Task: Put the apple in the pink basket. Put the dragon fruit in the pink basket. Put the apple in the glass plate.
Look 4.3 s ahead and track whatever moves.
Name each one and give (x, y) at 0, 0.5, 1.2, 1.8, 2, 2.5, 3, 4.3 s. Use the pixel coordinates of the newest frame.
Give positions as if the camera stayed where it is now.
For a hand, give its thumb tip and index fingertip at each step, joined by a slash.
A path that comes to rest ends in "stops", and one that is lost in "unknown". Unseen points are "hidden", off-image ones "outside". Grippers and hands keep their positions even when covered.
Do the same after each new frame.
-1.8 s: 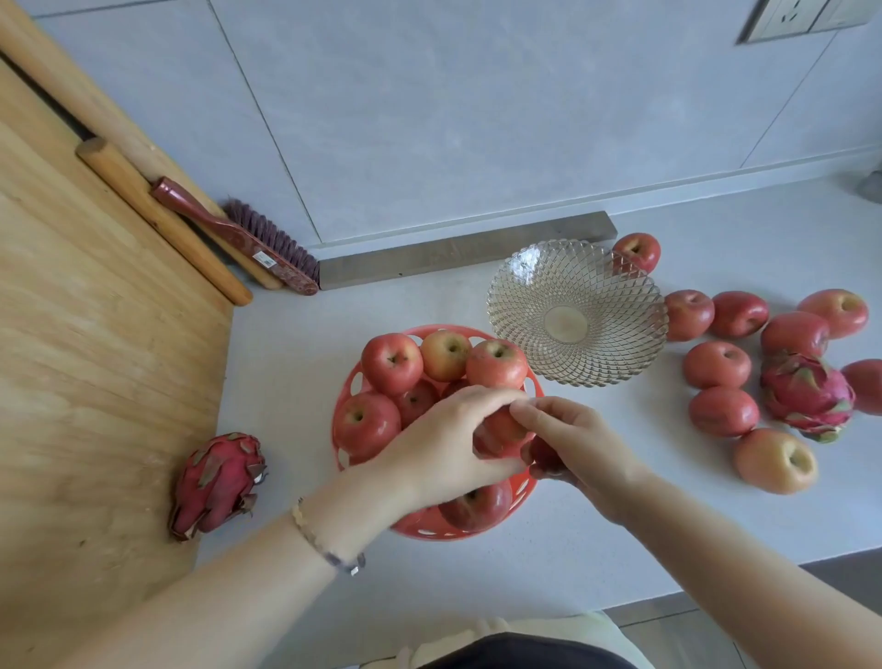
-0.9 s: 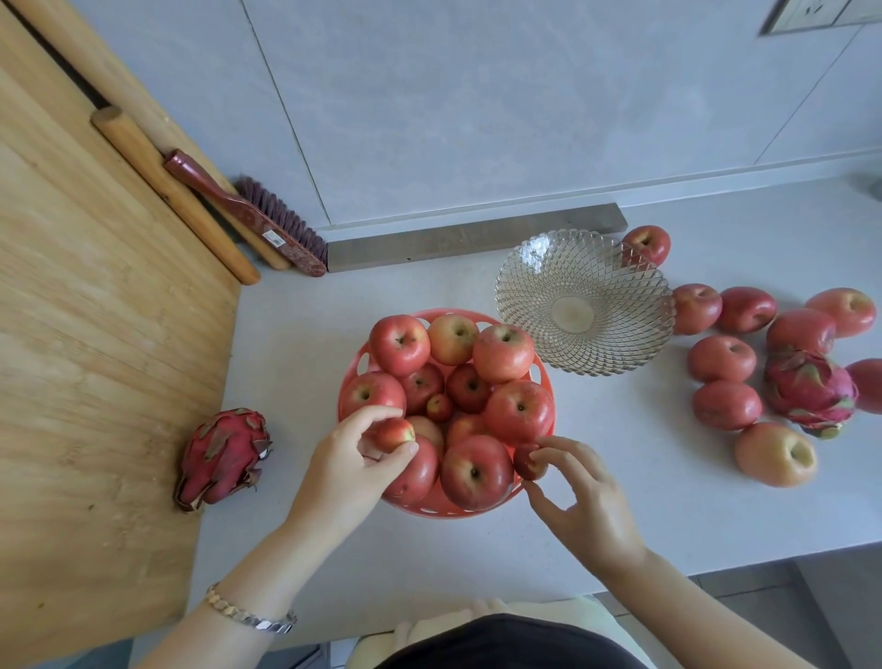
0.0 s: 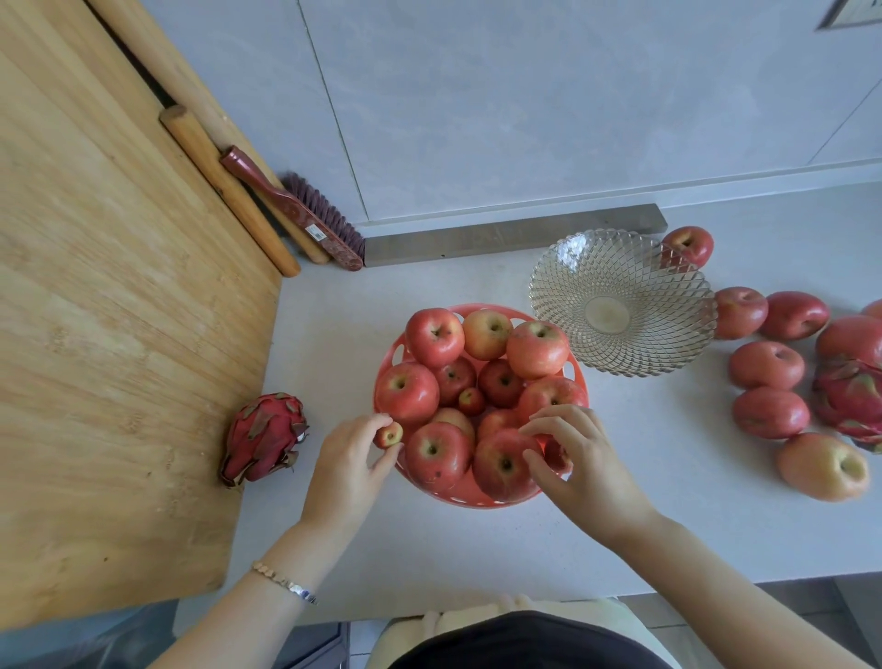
small red-yellow apple: (558, 455) (555, 458) (514, 382) (481, 319) (470, 298) stops
dark red dragon fruit: (263, 437) (263, 437) (273, 421) (434, 372) (473, 349) (470, 385) (412, 250) (412, 250)
pink plastic basket: (481, 406) (481, 406) (481, 406) (481, 406) (481, 406) (481, 406) (481, 406) (416, 264)
left hand: (394, 456)/(390, 428) (394, 453)/(404, 445) (304, 433)/(284, 400) (408, 318)/(443, 328) (404, 295)/(467, 337) (388, 373)/(398, 369) (381, 398)/(362, 404) (342, 255)/(338, 285)
right hand: (525, 456)/(518, 436) (518, 455)/(507, 445) (449, 400)/(440, 401) (416, 431)/(426, 306) (451, 396)/(463, 301) (447, 402)/(468, 346) (545, 357)/(585, 327) (475, 257)/(484, 281)

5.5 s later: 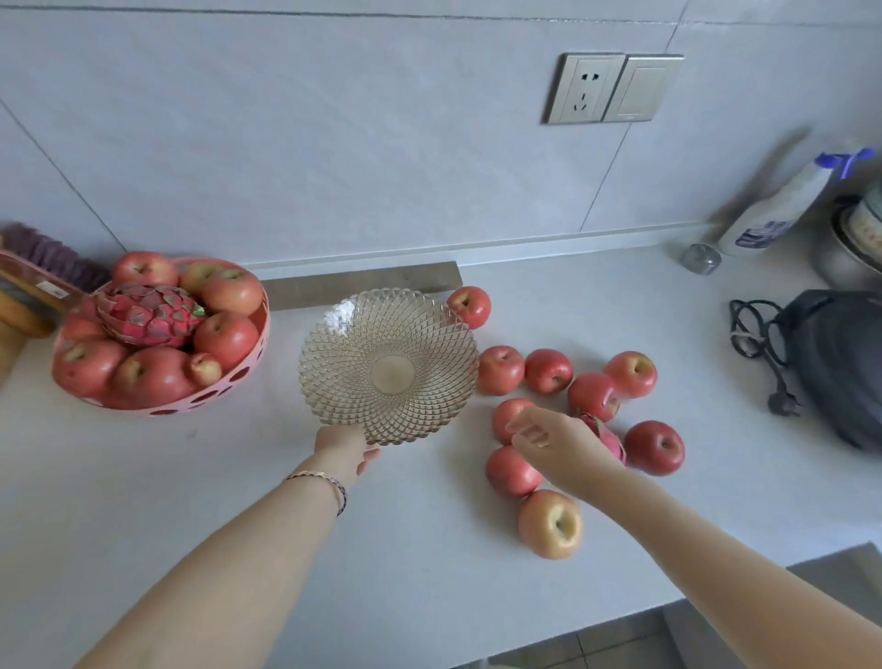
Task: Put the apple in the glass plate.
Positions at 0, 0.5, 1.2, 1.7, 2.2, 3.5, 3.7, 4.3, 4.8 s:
patterned glass plate: (390, 367) (381, 449) stops
red apple: (513, 419) (515, 419) (571, 401) (578, 380) (389, 433) (383, 447) stops
red apple: (513, 470) (513, 470) (527, 466) (476, 430) (284, 451) (363, 386) (360, 384) (352, 379) (357, 375)
red apple: (499, 370) (499, 370) (499, 370) (499, 370) (499, 370) (499, 370) (499, 370) (477, 352) (409, 405)
left hand: (354, 438)/(367, 433) (322, 529)/(330, 544) (509, 488)/(535, 436) (492, 465)/(479, 403) (328, 477)/(283, 424) (389, 408)/(352, 378) (396, 415)/(353, 363) (390, 439)/(352, 380) (383, 439)/(367, 379)
right hand: (518, 434)/(506, 430) (497, 434)/(526, 404) (550, 398)/(570, 382) (592, 358)/(554, 374) (370, 466)/(382, 413) (371, 490)/(393, 422) (452, 415)/(413, 354) (456, 372)/(477, 323) (399, 433)/(394, 384)

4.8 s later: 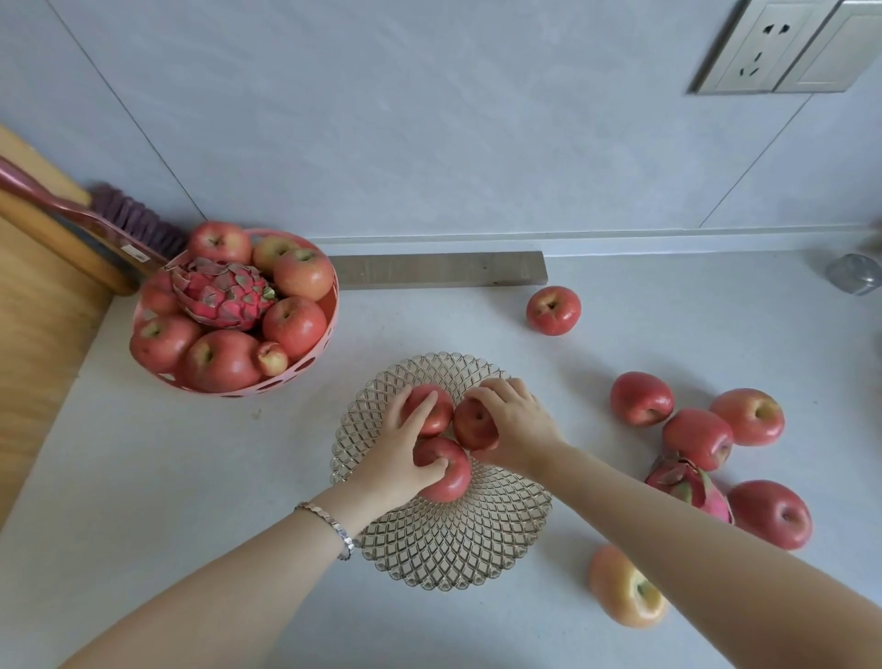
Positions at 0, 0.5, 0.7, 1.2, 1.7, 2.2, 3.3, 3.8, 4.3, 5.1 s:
red apple: (441, 469) (441, 473) (442, 468) (442, 465) (436, 470) (433, 456) (435, 447) stops
deep red apple: (641, 399) (641, 399) (641, 399) (635, 397) (546, 449) (480, 515) (451, 518) (450, 518) (451, 516) (432, 516)
large yellowish apple: (627, 586) (627, 586) (627, 586) (627, 586) (627, 586) (627, 586) (627, 586) (622, 578) (512, 503) (493, 501)
left hand: (447, 457)/(436, 387) (448, 459)/(431, 389) (473, 476)/(430, 392) (472, 473)/(437, 389) (446, 507)/(420, 412) (452, 498)/(426, 412) (460, 490)/(413, 436) (457, 490)/(414, 457) (490, 530)/(448, 496) (451, 533)/(427, 432)
right hand: (465, 452)/(464, 394) (475, 466)/(469, 394) (474, 468)/(470, 385) (610, 423)/(623, 360) (522, 461)/(548, 424) (458, 529)/(486, 498) (438, 536)/(474, 486) (595, 607)/(587, 531) (484, 486)/(515, 469) (487, 533)/(473, 476)

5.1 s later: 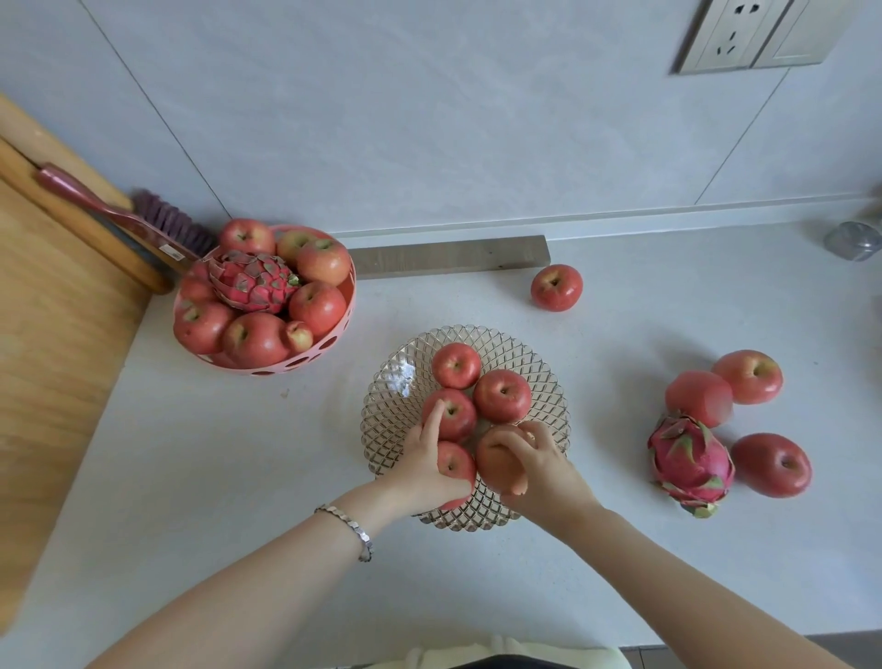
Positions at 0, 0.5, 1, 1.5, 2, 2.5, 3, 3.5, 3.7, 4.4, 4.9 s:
red apple: (699, 399) (699, 399) (699, 399) (694, 391) (636, 363) (579, 362) (427, 370) (459, 322) (446, 334) (405, 433) (406, 437)
red-orange apple: (747, 377) (747, 377) (747, 377) (747, 377) (747, 377) (742, 375) (624, 316) (590, 317) (598, 324) (540, 387) (537, 375)
left hand: (467, 485)/(442, 398) (466, 488)/(457, 403) (467, 481)/(457, 408) (588, 411)/(593, 396) (650, 407)/(645, 316) (606, 409)/(590, 331) (475, 403)/(428, 346) (495, 345)/(454, 296) (475, 351)/(439, 308) (421, 458)/(418, 395) (426, 379)/(430, 372)
right hand: (501, 487)/(486, 436) (492, 491)/(499, 441) (507, 468)/(505, 405) (669, 396)/(715, 375) (618, 349)/(621, 337) (728, 382)/(720, 357) (639, 360)/(641, 319) (576, 333)/(580, 303) (578, 339)/(586, 308) (506, 414)/(527, 362) (523, 357)/(530, 349)

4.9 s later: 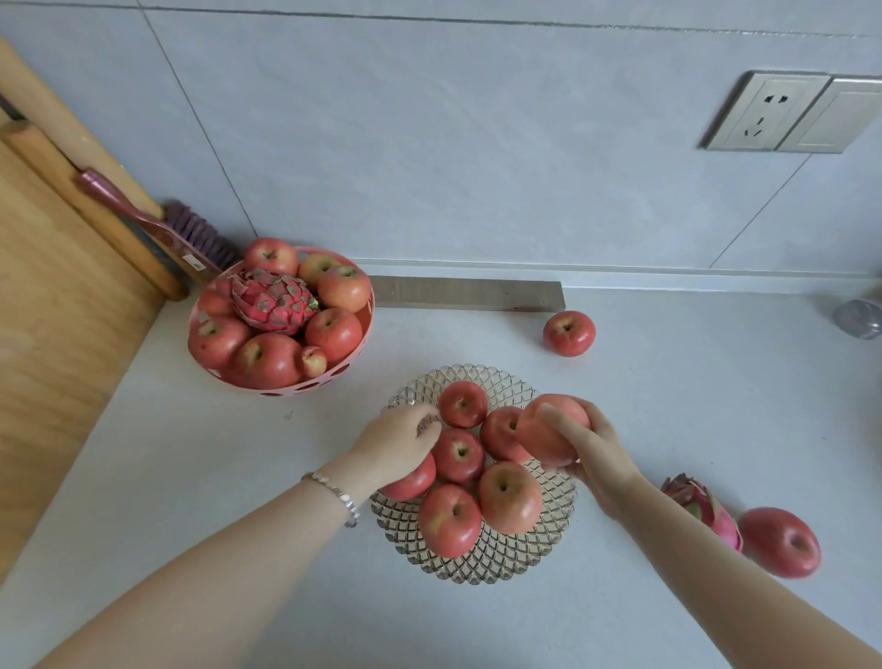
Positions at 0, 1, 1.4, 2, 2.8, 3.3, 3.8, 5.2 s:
red apple: (463, 404) (475, 401) (517, 419) stops
red apple: (408, 475) (408, 475) (410, 466) stops
red-orange apple: (553, 429) (576, 440) (529, 382) (414, 399) (433, 401) (437, 403) (454, 418) (455, 414)
left hand: (437, 419)/(440, 411) (471, 414)/(455, 396) (440, 449)/(417, 419) (443, 470)/(397, 410) (390, 414)/(383, 405) (399, 424)/(407, 437) (400, 414)/(392, 402) (491, 485)/(473, 450)
right hand: (539, 409)/(545, 400) (578, 427)/(576, 414) (514, 379)/(530, 352) (385, 407)/(402, 378) (410, 415)/(419, 378) (413, 420)/(415, 383) (442, 421)/(451, 382) (487, 576)/(504, 477)

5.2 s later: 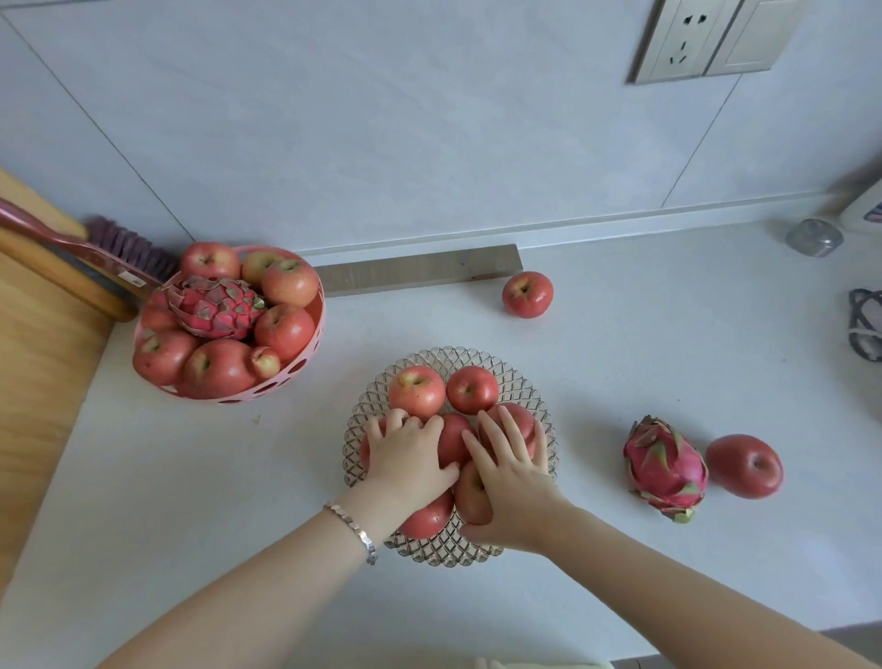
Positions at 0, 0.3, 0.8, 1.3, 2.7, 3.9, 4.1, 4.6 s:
red apple: (379, 446) (380, 445) (389, 448) (398, 452) hidden hidden hidden hidden
bright red apple: (526, 294) (526, 294) (526, 294) (526, 294) (456, 395) (425, 449) stops
large dark red apple: (744, 465) (744, 465) (744, 465) (744, 465) (744, 465) (735, 417) (636, 374) (489, 396)
left hand: (459, 456)/(440, 425) (460, 458)/(446, 429) (443, 397)/(433, 372) (442, 403)/(430, 365) (477, 419)/(471, 335) (472, 426)/(474, 403) (472, 479)/(465, 411) (456, 479)/(448, 410)
right hand: (464, 542)/(474, 445) (469, 552)/(477, 469) (457, 510)/(468, 424) (445, 495)/(444, 428) (473, 347)/(449, 379) (697, 417)/(731, 396) (600, 373)/(638, 336) (480, 402)/(481, 356)

